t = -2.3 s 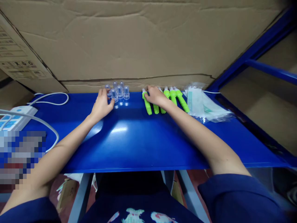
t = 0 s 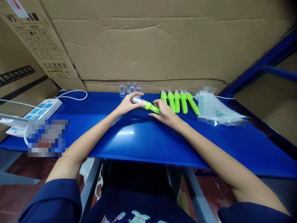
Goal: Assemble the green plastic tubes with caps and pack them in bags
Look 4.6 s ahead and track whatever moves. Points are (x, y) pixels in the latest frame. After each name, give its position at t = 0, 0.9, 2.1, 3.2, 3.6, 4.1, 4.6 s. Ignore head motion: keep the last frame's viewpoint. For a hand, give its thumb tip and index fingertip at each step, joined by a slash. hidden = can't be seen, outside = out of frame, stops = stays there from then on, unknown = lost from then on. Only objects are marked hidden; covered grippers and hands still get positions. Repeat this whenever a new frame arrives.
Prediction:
clear plastic cap: (137, 100) (137, 104) (133, 105) (134, 104) (135, 107) stops
left hand: (146, 106)/(143, 97) (143, 109)/(144, 100) (143, 110)/(141, 104) (143, 105)/(134, 108) (143, 106)/(133, 110) (142, 115)/(133, 107) (142, 112)/(132, 108)
right hand: (149, 112)/(151, 106) (154, 107)/(153, 103) (154, 109)/(152, 105) (151, 109)/(153, 99) (150, 114)/(157, 110) (149, 114)/(155, 116) (148, 113)/(149, 107)

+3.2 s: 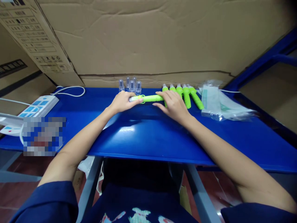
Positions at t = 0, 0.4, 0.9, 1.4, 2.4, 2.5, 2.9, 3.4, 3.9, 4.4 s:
green plastic tube: (150, 98) (151, 104) (148, 107) (148, 104) (147, 108) (146, 108) (147, 109) (147, 109) (146, 108) (144, 111)
left hand: (143, 100)/(134, 103) (143, 101)/(133, 105) (143, 110)/(132, 103) (143, 108)/(131, 103) (142, 111)/(136, 104) (141, 111)/(136, 103) (143, 114)/(144, 102) (142, 112)/(139, 106) (140, 111)/(141, 101) (141, 114)/(141, 105)
right hand: (152, 103)/(154, 93) (151, 109)/(158, 105) (150, 110)/(156, 111) (149, 108)/(150, 102) (149, 110)/(148, 109) (148, 111)/(148, 109) (149, 110)/(149, 109) (149, 110)/(150, 109) (148, 112)/(147, 103) (146, 116)/(143, 109)

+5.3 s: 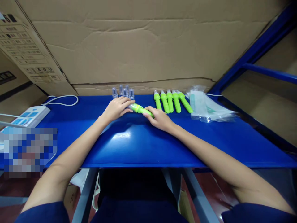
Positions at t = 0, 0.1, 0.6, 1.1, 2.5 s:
clear plastic cap: (131, 106) (131, 106) (131, 104) (132, 105) (129, 99)
left hand: (133, 112)/(134, 102) (133, 112)/(134, 102) (115, 126)/(112, 110) (80, 126)/(66, 115) (134, 96)/(130, 92)

